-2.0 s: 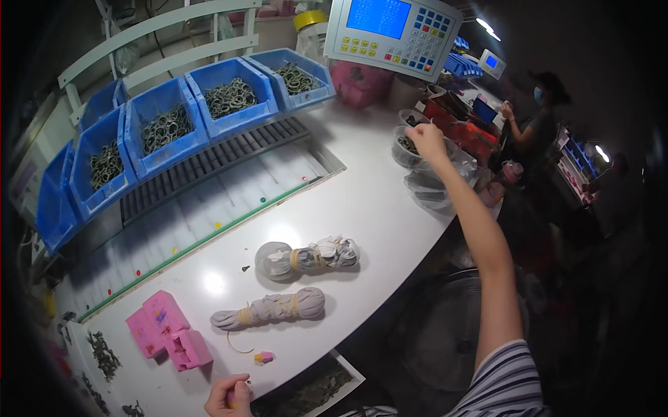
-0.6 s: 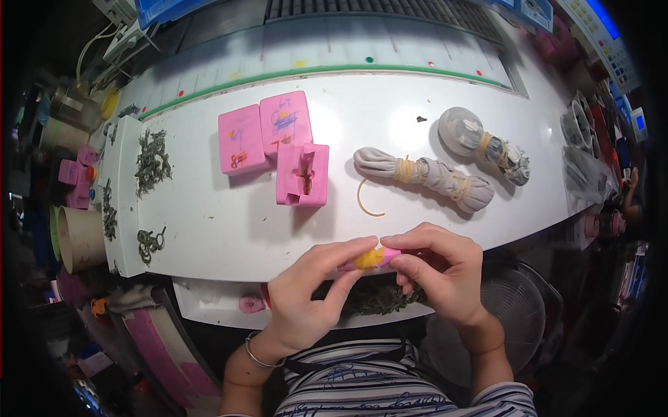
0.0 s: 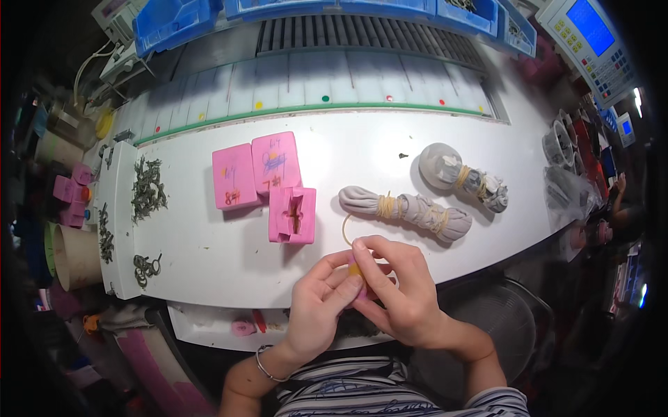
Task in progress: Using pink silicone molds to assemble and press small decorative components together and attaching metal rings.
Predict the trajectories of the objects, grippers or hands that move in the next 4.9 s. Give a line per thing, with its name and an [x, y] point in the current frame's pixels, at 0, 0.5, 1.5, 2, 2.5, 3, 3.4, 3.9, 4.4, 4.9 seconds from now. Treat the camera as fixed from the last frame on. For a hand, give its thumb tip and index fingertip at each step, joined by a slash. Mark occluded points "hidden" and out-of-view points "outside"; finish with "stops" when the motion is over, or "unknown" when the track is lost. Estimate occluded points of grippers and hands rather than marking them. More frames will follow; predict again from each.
pink silicone mold block: [292, 215] [292, 215] [301, 212] [297, 233] [327, 239] [322, 235] [326, 231] [326, 241] [324, 227] [334, 229]
round-headed gray cloth powder pouch: [462, 177] [462, 177] [462, 177] [462, 177] [462, 177] [462, 177] [442, 172] [357, 212] [404, 189] [469, 180]
long pink and yellow mold insert: [357, 284] [446, 167] [443, 152] [422, 197] [385, 239] [383, 252] stops
short pink and yellow mold insert: [355, 263] [448, 160] [443, 146] [424, 187] [384, 228] [381, 234] stops
left hand: [353, 277]/[356, 249] [340, 270]/[357, 263] [295, 215]/[283, 182] [293, 220]/[297, 191] [328, 236]/[304, 182] [345, 277]/[314, 199] [348, 270]/[312, 185] [347, 267]/[300, 178] [350, 262]/[308, 180] [358, 264]/[339, 195]
right hand: [359, 296]/[360, 243] [443, 177]/[448, 145] [434, 168]/[441, 124] [424, 202]/[426, 164] [341, 237]/[332, 202] [355, 179]/[358, 168] [462, 201]/[449, 143] [384, 239]/[345, 205] [393, 222]/[353, 192] [478, 199]/[469, 155]

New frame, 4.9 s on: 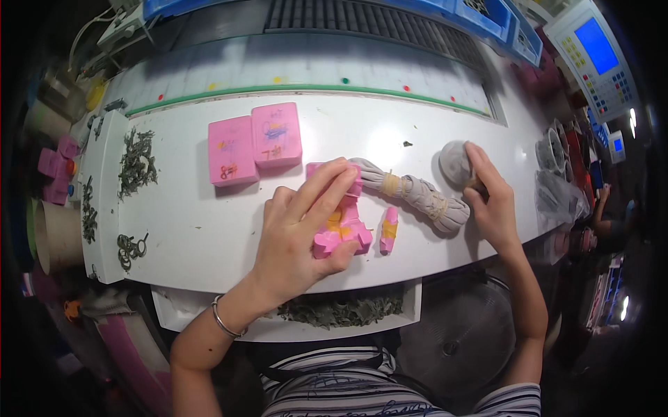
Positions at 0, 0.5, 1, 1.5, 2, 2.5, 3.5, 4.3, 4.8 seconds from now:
pink silicone mold block: [338, 211] [364, 249] [348, 246] [322, 233] [328, 245] [375, 239] [290, 287] [132, 64] [106, 65]
pink silicone mold marked 7#: [276, 134] [276, 134] [276, 134] [276, 134] [276, 134] [276, 134] [276, 134] [276, 139] [293, 185]
long pink and yellow mold insert: [387, 238] [389, 239] [311, 247] [338, 253] [340, 255] hidden hidden hidden hidden
short pink and yellow mold insert: [390, 217] [393, 217] [304, 207] [339, 226] hidden hidden hidden hidden hidden
left hand: [361, 248]/[343, 176] [351, 265]/[355, 208] [331, 278]/[326, 222] [320, 278]/[317, 212] [328, 279]/[326, 213] [340, 247]/[310, 197] [266, 244]/[307, 240] [145, 72]/[132, 80] [311, 215]/[302, 148]
right hand: [474, 191]/[470, 147] [387, 255]/[387, 222] [311, 277]/[332, 146] [352, 269]/[353, 178] [341, 265]/[358, 187] [325, 261]/[330, 203] [317, 276]/[306, 215] [289, 172]/[287, 96] [300, 240]/[304, 147]

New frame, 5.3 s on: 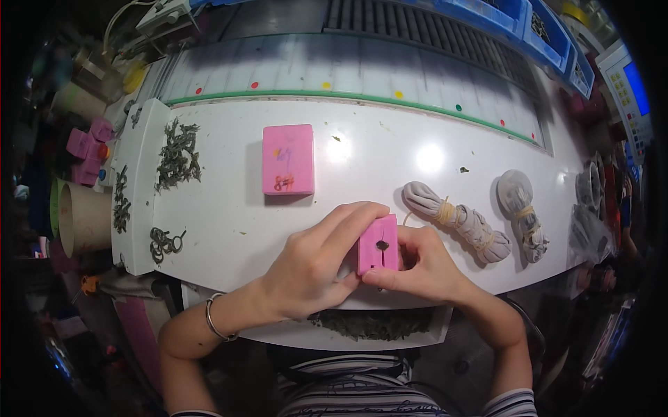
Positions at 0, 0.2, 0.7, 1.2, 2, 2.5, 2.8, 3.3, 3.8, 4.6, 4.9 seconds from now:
pink silicone mold marked 7#: [378, 246] [381, 244] [342, 240] [353, 238] [346, 198] stops
long pink and yellow mold insert: hidden hidden [359, 250] [367, 265] [371, 289] [414, 310] [421, 323] [360, 285] [334, 302] [331, 316] [378, 311]
short pink and yellow mold insert: hidden hidden hidden [378, 230] [417, 245] [424, 255] [428, 262] stops
dark green wax ring: [382, 246] [381, 245] [354, 237] [371, 243] [384, 283] [429, 313] [449, 324] [413, 297] [391, 289] [385, 297] [441, 284]
left hand: [358, 268]/[383, 207] [364, 269]/[380, 207] [354, 269]/[348, 202] [348, 264]/[349, 196] [363, 301]/[371, 275] [391, 319]/[410, 308] [405, 329]/[419, 320] [366, 300]/[347, 265] [378, 299]/[386, 268] [383, 307]/[378, 280] [413, 295]/[417, 271]
right hand: [363, 276]/[386, 267] [375, 274]/[376, 259] [372, 271]/[362, 227] [360, 281]/[373, 215] [405, 245]/[416, 237] [405, 323]/[417, 296] [416, 329]/[434, 301] [406, 309]/[412, 280] [387, 299]/[403, 276] [395, 320]/[389, 310] [455, 289]/[453, 268]

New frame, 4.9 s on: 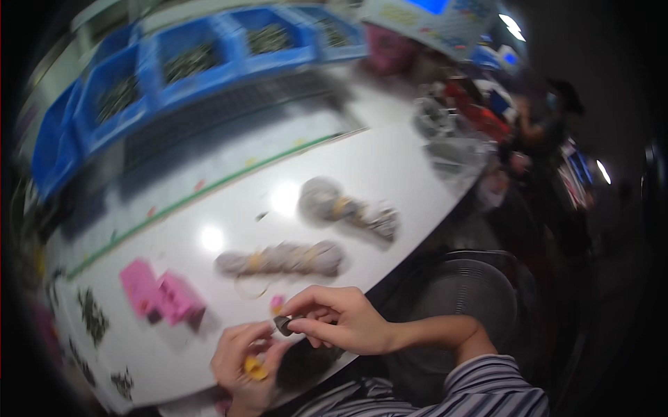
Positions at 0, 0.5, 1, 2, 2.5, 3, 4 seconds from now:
pink silicone mold marked 7#: [178, 298] [178, 298] [178, 298] [178, 298] [178, 298] [178, 298] [210, 317]
long pink and yellow mold insert: [256, 366] [246, 364] [225, 347] [259, 351] [267, 321] [337, 195] [242, 340]
short pink and yellow mold insert: [277, 304] [277, 304] [277, 304] [269, 337] [268, 297] [344, 186] [240, 318]
left hand: [279, 340]/[261, 324] [263, 344]/[260, 338] [238, 353]/[227, 328] [272, 355]/[258, 344] [260, 329]/[260, 308] [181, 339]/[174, 323] [198, 308]/[184, 281]
right hand: [300, 321]/[288, 307] [457, 97]/[456, 95] [306, 299]/[295, 283] [277, 335]/[278, 326] [290, 324]/[273, 281] [345, 198]/[349, 167] [241, 327]/[218, 289]

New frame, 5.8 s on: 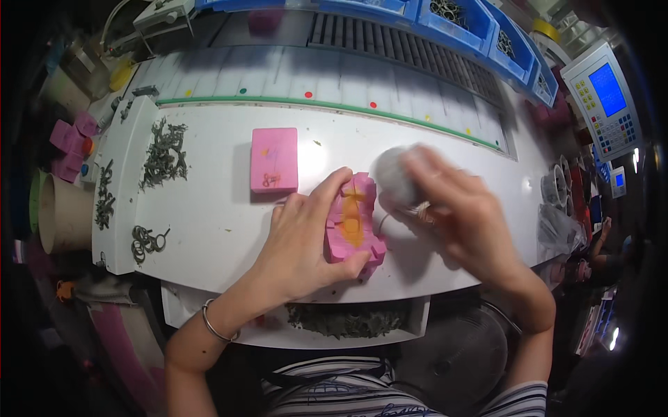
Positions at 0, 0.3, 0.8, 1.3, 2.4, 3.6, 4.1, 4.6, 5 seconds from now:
pink silicone mold marked 7#: [353, 223] [372, 225] [377, 236] [371, 243] [374, 224] [167, 43] [146, 28] [168, 40] hidden
pink silicone mold marked 8#: [273, 160] [273, 160] [273, 160] [273, 160] [273, 160] [273, 160] [273, 160] [367, 220] [366, 231]
round-headed gray cloth powder pouch: [417, 188] [490, 208] [493, 217] stops
long pink and yellow mold insert: [381, 268] [381, 268] [372, 270] [353, 261] hidden hidden hidden hidden hidden
short pink and yellow mold insert: [390, 245] [390, 245] [366, 233] [332, 214] hidden hidden hidden hidden hidden
dark green wax ring: hidden hidden hidden hidden hidden hidden hidden [374, 217] [366, 231]
left hand: [361, 254]/[347, 170] [366, 243]/[379, 199] [359, 249]/[369, 193] [353, 255]/[350, 196] [364, 248]/[344, 197] [186, 53]/[182, 62] [211, 45]/[179, 48] [352, 251]/[371, 182] [352, 255]/[366, 194]
right hand: [434, 220]/[412, 165] [495, 222]/[496, 187] [364, 275]/[374, 231] [334, 272]/[344, 166] [354, 261]/[363, 192] [334, 214]/[332, 197] [335, 219]/[331, 209] [369, 235]/[387, 240] [356, 259]/[360, 251]

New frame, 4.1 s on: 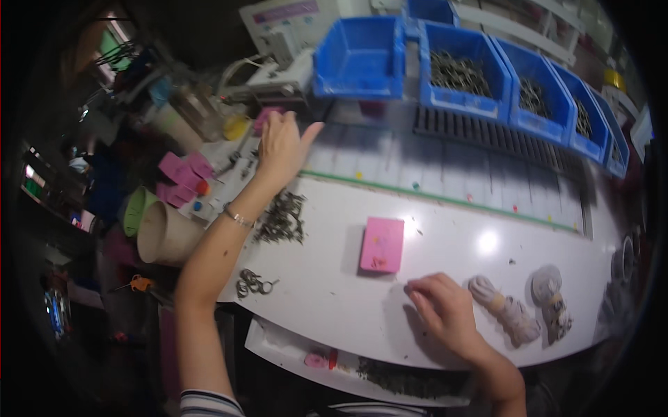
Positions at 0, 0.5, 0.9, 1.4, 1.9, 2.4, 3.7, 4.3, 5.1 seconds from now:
pink silicone mold marked 7#: [268, 119] [295, 144] hidden hidden hidden hidden hidden hidden hidden
pink silicone mold marked 8#: [382, 245] [440, 302] [438, 310] [419, 305] [415, 304] [415, 299] [440, 292] stops
long pink and yellow mold insert: hidden hidden hidden hidden [425, 318] [425, 310] [435, 358] [451, 365] [407, 356]
dark green wax ring: hidden [446, 300] [439, 309] [435, 309] [432, 308] [433, 300] [453, 356] [471, 367] [451, 355]
left hand: [323, 129]/[293, 126] [424, 323]/[448, 273] [423, 326]/[443, 282] [416, 329]/[424, 279] [407, 327]/[414, 275] [408, 320]/[415, 271] [429, 364]/[449, 347] [441, 373]/[452, 358] [433, 360]/[447, 338]
right hand: [417, 296]/[415, 287] [439, 313]/[454, 318] [425, 330]/[431, 324] [434, 326]/[436, 304] [433, 330]/[436, 285] [424, 324]/[438, 283] [442, 364]/[446, 343] [451, 370]/[463, 354] [438, 360]/[455, 344]

